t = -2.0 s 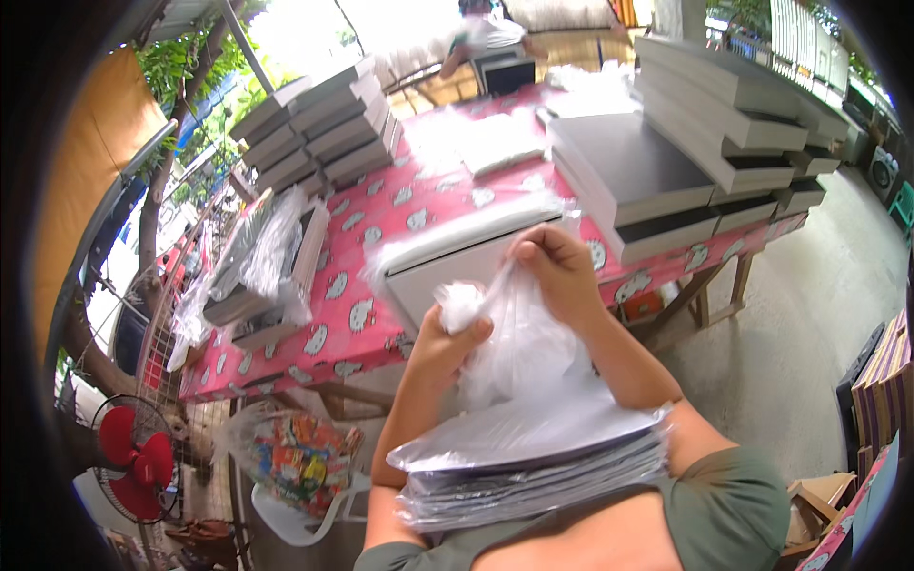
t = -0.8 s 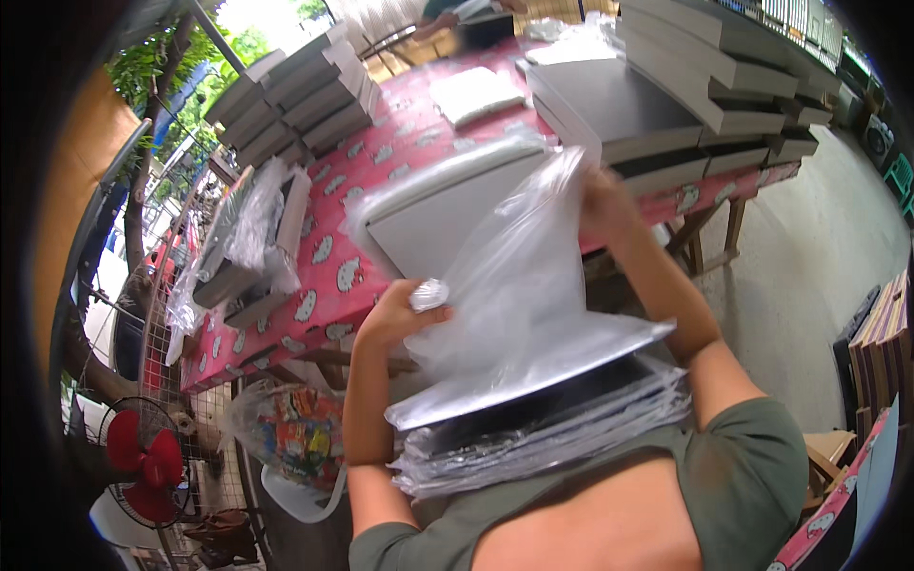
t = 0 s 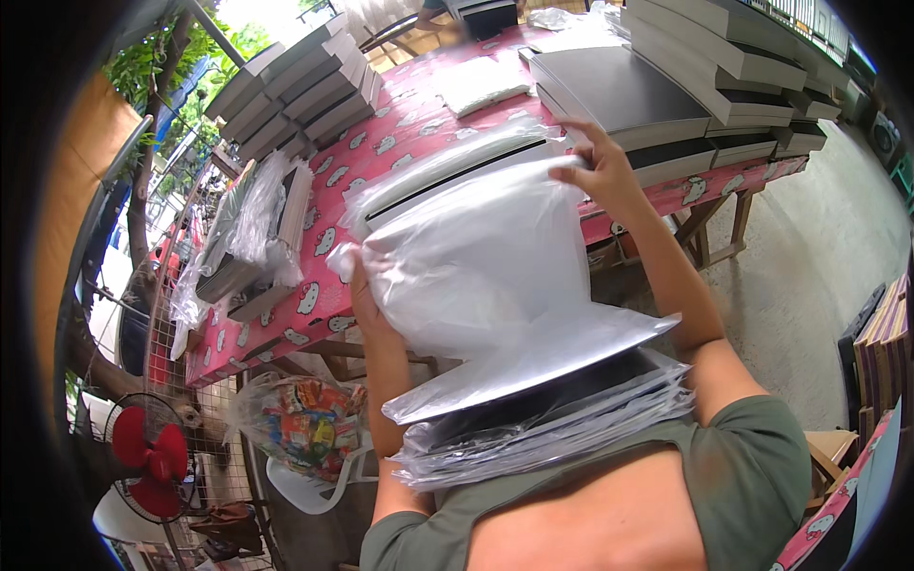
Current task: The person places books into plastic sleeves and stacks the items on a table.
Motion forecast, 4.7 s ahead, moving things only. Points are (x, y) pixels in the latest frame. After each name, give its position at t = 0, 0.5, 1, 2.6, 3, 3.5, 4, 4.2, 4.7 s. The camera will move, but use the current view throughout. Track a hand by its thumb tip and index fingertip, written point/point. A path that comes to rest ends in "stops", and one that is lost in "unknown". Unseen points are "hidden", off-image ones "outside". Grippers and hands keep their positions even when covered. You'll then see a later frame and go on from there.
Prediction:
bunch of clear plastic sleeves: (450, 271) (436, 302) hidden (509, 283) (502, 283) (463, 311) (466, 287) (456, 268) (450, 344)
white sheet: (493, 250) (493, 269) (525, 354) (536, 376) stops
black sheet: hidden (458, 202) (458, 202) (458, 202) (458, 202) (458, 202) (458, 202) (485, 250) (485, 272)
left hand: (361, 248)/(387, 236) (361, 289)/(389, 285) (356, 354)/(369, 352) (444, 245)/(467, 228) (430, 261)/(443, 259) (355, 286)/(392, 278) (376, 271)/(394, 252) (391, 256)/(399, 240) (384, 318)/(405, 309)
right hand: (550, 180)/(550, 151) (578, 187)/(566, 176) (598, 309)/(599, 301) (490, 207)/(504, 198) (508, 198)/(507, 192) (549, 263)/(541, 268) (553, 217)/(548, 217) (552, 189)/(558, 142) (589, 225)/(584, 205)

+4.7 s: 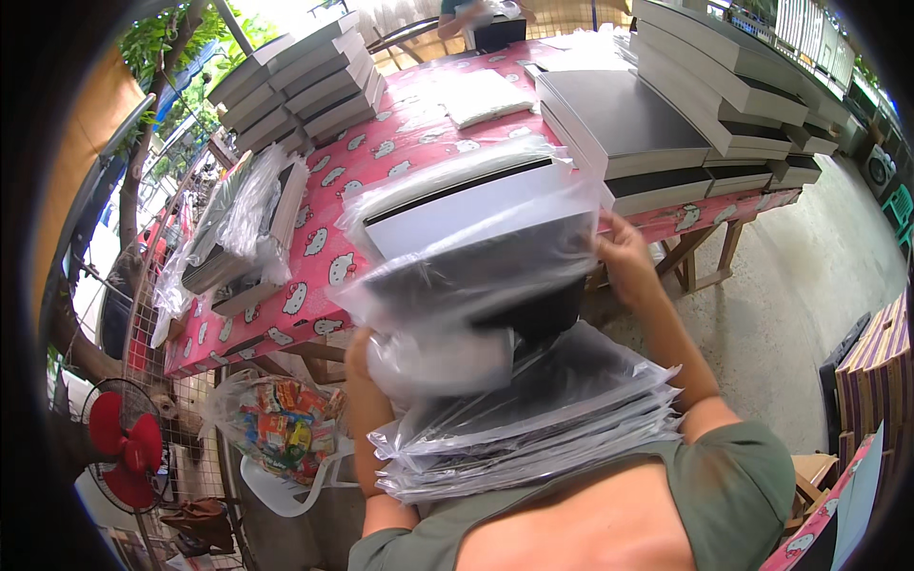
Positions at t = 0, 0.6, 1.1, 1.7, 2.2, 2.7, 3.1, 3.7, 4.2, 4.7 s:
bunch of clear plastic sleeves: (440, 354) (379, 370) (398, 259) (492, 270) (481, 286) (488, 314) (509, 299) (448, 292) (437, 289) (421, 284)
black sheet: (486, 285) (528, 380) (528, 380) (528, 380) (528, 380) (528, 380) (528, 380) (528, 380) hidden hidden
white sheet: (464, 214) (464, 214) (464, 214) (464, 214) (464, 214) (464, 214) (464, 214) (499, 276) (505, 375) (531, 379)
left hand: (375, 324)/(397, 316) (303, 360)/(317, 361) (397, 185)/(425, 171) (442, 227)/(442, 225) (386, 274)/(410, 272) (404, 298)/(423, 281) (420, 294)/(433, 291) (362, 266)/(370, 262) (390, 353)/(399, 357) (384, 200)/(408, 193)
right hand: (587, 245)/(583, 224) (594, 319)/(602, 308) (446, 230)/(440, 199) (501, 187)/(517, 183) (579, 241)/(556, 245) (581, 252)/(569, 253) (598, 215)/(579, 210) (584, 196)/(568, 194) (582, 322)/(580, 319) (445, 261)/(427, 207)

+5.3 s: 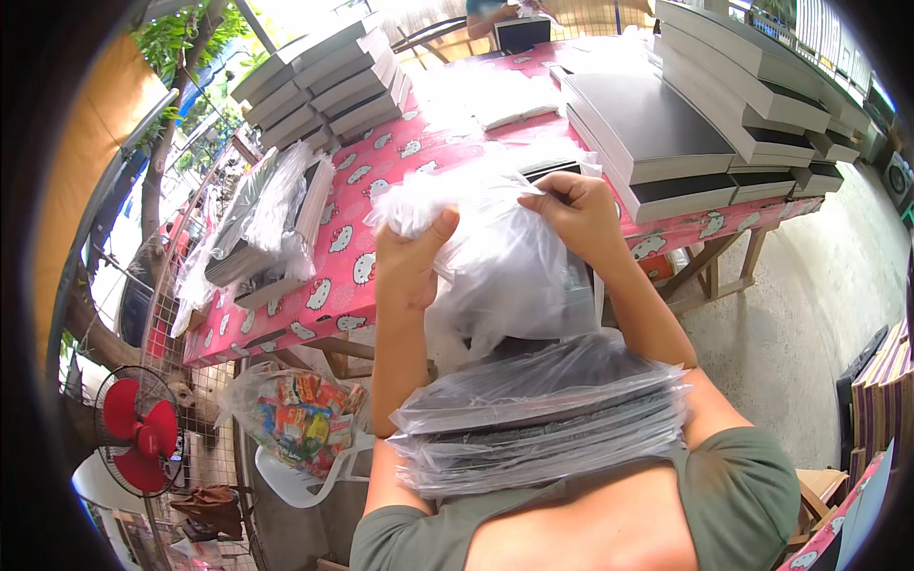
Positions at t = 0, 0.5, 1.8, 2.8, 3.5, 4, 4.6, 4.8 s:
bunch of clear plastic sleeves: (488, 250) (508, 269) (544, 300) (480, 359) (342, 305) (466, 234) (501, 238) (499, 244)
black sheet: (564, 285) (564, 285) (564, 285) (524, 285) (547, 366) stops
left hand: (450, 203)/(445, 192) (474, 223)/(465, 216) (452, 313)/(453, 311) (419, 363)/(440, 366) (305, 230)/(348, 228) (399, 157)/(406, 176) (441, 191)/(436, 206) (429, 198)/(431, 201)
right hand: (520, 199)/(525, 190) (542, 186)/(540, 183) (613, 214)/(596, 221) (600, 343)/(599, 337) (608, 191)/(573, 157) (496, 174)/(507, 152) (528, 169)/(540, 165) (534, 178)/(551, 169)

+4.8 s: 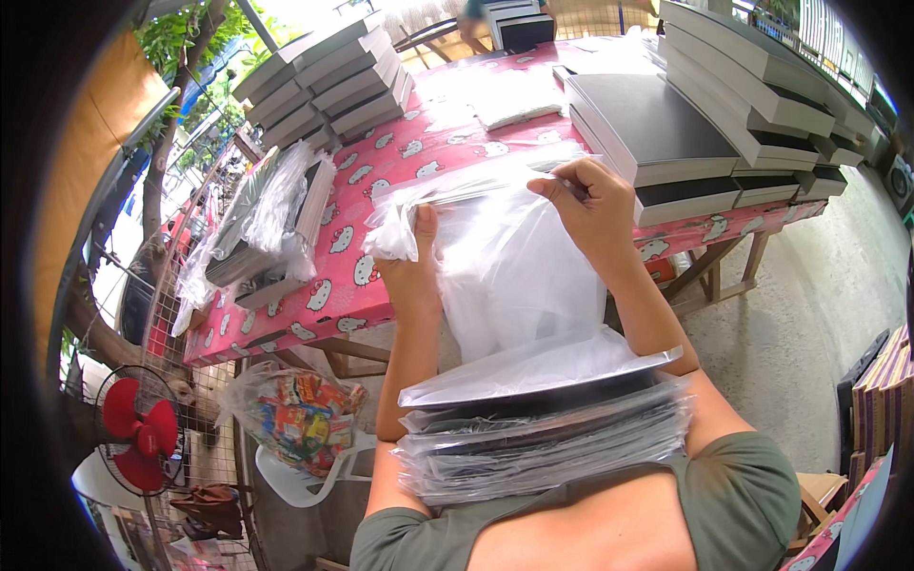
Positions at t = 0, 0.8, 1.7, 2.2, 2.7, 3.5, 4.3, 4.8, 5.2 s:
bunch of clear plastic sleeves: (500, 250) (510, 281) (483, 297) (488, 319) (479, 269) hidden (458, 272) (495, 280) (482, 306)
white sheet: (528, 278) (528, 278) (528, 278) (528, 278) (517, 279) (523, 316) (540, 393) stops
left hand: (429, 202)/(431, 205) (422, 242)/(419, 235) (365, 291)/(389, 259) (390, 310)/(414, 269) (401, 278)/(402, 272) (439, 362)/(447, 362) (416, 200)/(422, 165) (433, 234)/(442, 246) (454, 257)/(459, 262)
right hand: (537, 183)/(554, 173) (542, 202)/(552, 205) (601, 287)/(576, 279) (591, 286)/(584, 290) (578, 215)/(586, 167) (605, 346)/(608, 341) (479, 226)/(478, 193) (547, 188)/(551, 193) (521, 279)/(516, 235)

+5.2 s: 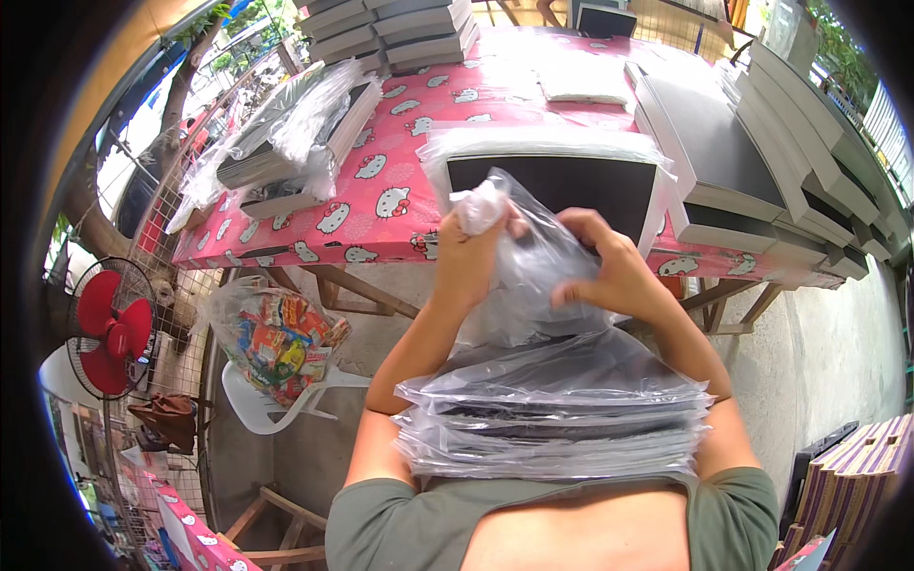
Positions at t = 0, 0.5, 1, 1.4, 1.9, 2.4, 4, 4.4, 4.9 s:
bunch of clear plastic sleeves: (526, 271) (591, 281) (588, 279) (530, 275) (474, 325) hidden (600, 255) (596, 276) (568, 255)
black sheet: (571, 200) (571, 200) (571, 200) (563, 215) (546, 270) (543, 334) (558, 354) stops
white sheet: hidden hidden hidden (561, 183) (561, 183) (561, 183) (561, 183) (561, 183) (564, 276)
left hand: (509, 213)/(512, 220) (456, 270)/(465, 278) (481, 288)/(483, 268) (444, 238)/(438, 221) (460, 315)/(467, 309) (360, 297)/(366, 298) (454, 244)/(477, 237) (490, 257)/(495, 247) (448, 213)/(448, 205)
right hand: (576, 255)/(579, 210) (637, 240)/(606, 246) (663, 218)/(653, 215) (649, 237)/(670, 193) (625, 302)/(624, 292) (623, 340)/(625, 330) (676, 228)/(646, 215) (660, 237)/(641, 229) (676, 222)/(675, 193)

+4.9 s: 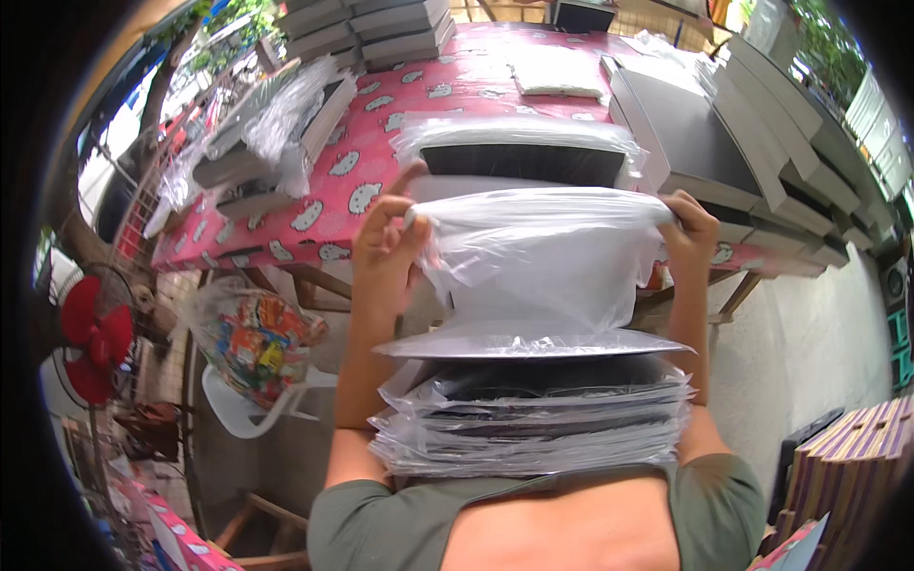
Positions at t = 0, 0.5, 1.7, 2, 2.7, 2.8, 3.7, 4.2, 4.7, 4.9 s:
stack of sleeved sheets: (531, 428) (531, 428) (531, 428) (535, 326) (547, 214) (563, 206) (536, 209) (550, 227) (516, 232) (502, 228)
white sheet: (536, 264) (540, 269) (525, 326) hidden hidden hidden hidden hidden hidden hidden
left hand: (418, 202)/(418, 194) (446, 289)/(453, 280) (367, 335)/(390, 276) (432, 304)/(453, 270) (467, 245)/(432, 221) (470, 304)/(451, 281) (519, 270)/(497, 224) (441, 376)/(447, 353) (496, 294)/(506, 270) (437, 351)/(448, 332)
right hand: (651, 210)/(650, 181) (632, 286)/(633, 258) (702, 383)/(689, 272) (683, 310)/(671, 280) (613, 241)/(629, 231) (607, 302)/(613, 294) (537, 268)/(545, 227) (594, 370)/(586, 352) (566, 330)/(546, 312) (596, 356)/(590, 332)

